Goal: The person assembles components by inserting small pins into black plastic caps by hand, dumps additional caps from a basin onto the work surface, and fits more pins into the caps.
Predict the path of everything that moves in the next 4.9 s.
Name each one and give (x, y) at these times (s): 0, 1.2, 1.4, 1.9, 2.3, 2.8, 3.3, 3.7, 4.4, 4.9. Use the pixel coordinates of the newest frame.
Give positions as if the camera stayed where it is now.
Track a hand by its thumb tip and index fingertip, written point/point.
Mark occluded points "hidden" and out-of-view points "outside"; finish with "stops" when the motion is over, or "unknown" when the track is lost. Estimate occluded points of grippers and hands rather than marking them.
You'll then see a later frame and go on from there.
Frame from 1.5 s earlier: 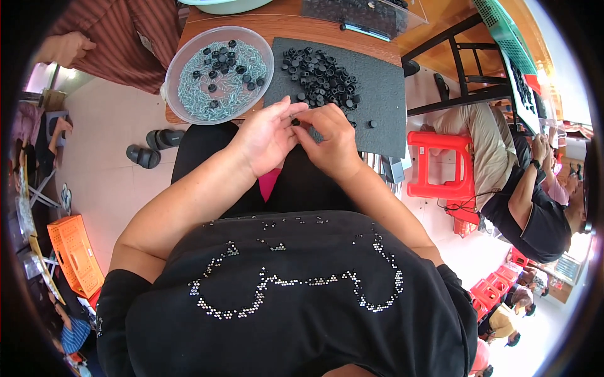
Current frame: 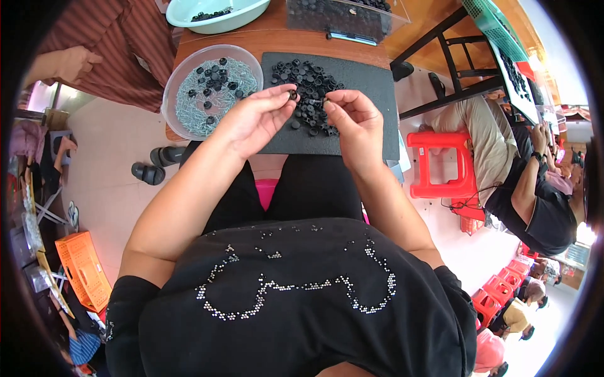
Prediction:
black plastic cap: (326, 100) (303, 117) (303, 117) (303, 119) (301, 121) (305, 120) (296, 129) (295, 127) (285, 135) (285, 139)
black plastic cap: (293, 95) (298, 115) (298, 115) (298, 117) (297, 119) (300, 118) (294, 126) (294, 125) (284, 132) (284, 135)
left hand: (287, 91)/(296, 85) (290, 113)/(302, 103) (290, 112)/(301, 102) (290, 112)/(303, 105) (288, 115)/(302, 106) (297, 121)/(308, 107) (290, 126)/(301, 118) (288, 124)/(302, 121) (277, 129)/(289, 126) (275, 131)/(290, 127)
right hand: (328, 103)/(331, 95) (308, 124)/(314, 114) (307, 124)/(313, 115) (306, 127)/(313, 117) (307, 128)/(313, 121) (309, 125)/(313, 119) (305, 123)/(301, 116) (301, 130)/(298, 117) (287, 141)/(283, 123) (286, 144)/(286, 128)

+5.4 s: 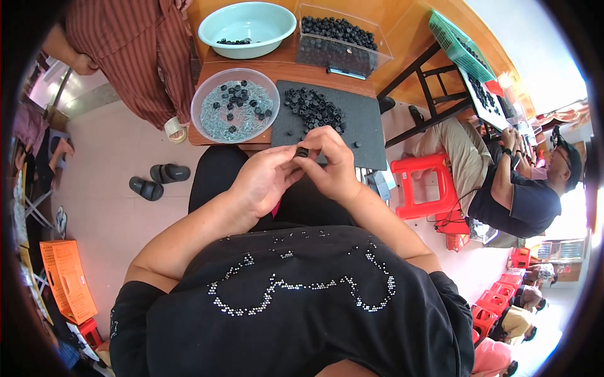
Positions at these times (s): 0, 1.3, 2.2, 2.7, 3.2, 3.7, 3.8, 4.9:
black plastic cap: hidden (292, 139) hidden hidden (275, 140) (295, 147) (296, 148) (303, 134)
small metal pin: hidden hidden hidden hidden (300, 122) (302, 144) (299, 147) hidden
left hand: (294, 146)/(307, 148) (293, 141)/(294, 135) (273, 154)/(276, 147) (273, 155)/(273, 146) (274, 137)/(279, 131) (295, 148)/(297, 141) (296, 148)/(299, 142) (298, 130)/(303, 129)
right hand: (303, 157)/(306, 145) (319, 115)/(318, 113) (284, 111)/(284, 111) (272, 121)/(270, 118) (307, 122)/(305, 122) (306, 143)/(308, 141) (304, 145)/(306, 143) (307, 142)/(308, 134)

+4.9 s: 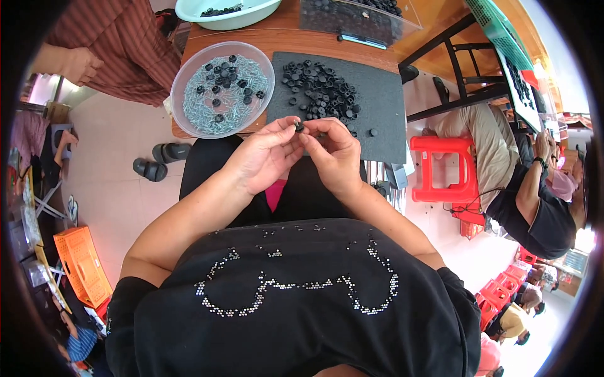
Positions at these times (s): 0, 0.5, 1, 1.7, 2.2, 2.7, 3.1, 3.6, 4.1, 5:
black plastic cap: (299, 126) (316, 122) (334, 110) (329, 115) (321, 120) (320, 122) (319, 122) (320, 124) (320, 127) (307, 122)
left hand: (292, 123)/(300, 120) (303, 123)/(309, 121) (300, 103)/(296, 95) (308, 107)/(308, 105) (305, 114)/(313, 105) (307, 117)/(316, 108) (306, 118)/(316, 108) (308, 120)/(318, 110) (316, 128)/(325, 113) (306, 127)/(311, 111)
right hand: (306, 135)/(307, 125) (320, 125)/(324, 118) (335, 112)/(339, 107) (330, 118)/(334, 110) (325, 126)/(329, 117) (326, 127)/(330, 118) (325, 128)/(330, 118) (325, 130)/(328, 121) (325, 132)/(327, 124) (314, 123)/(307, 121)

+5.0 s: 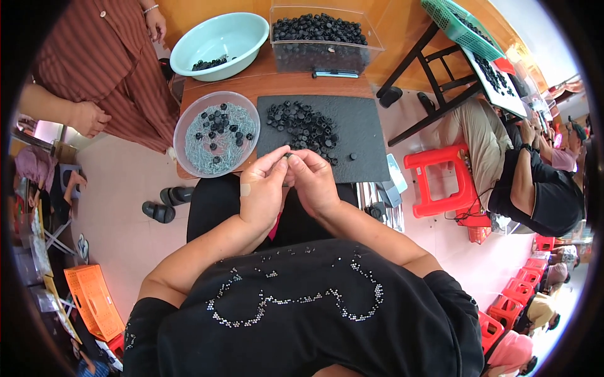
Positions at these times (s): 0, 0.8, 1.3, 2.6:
black plastic cap: (289, 156) (304, 88) hidden hidden
black plastic cap: (287, 155) (304, 86) hidden hidden
black plastic cap: hidden hidden (294, 132) (225, 166)
left hand: (288, 159)/(291, 146) (275, 193)/(276, 177) (273, 189)/(275, 180) (220, 167)/(224, 159)
right hand: (295, 155)/(288, 155) (311, 81)/(308, 81) (298, 132)/(303, 128) (256, 144)/(256, 140)

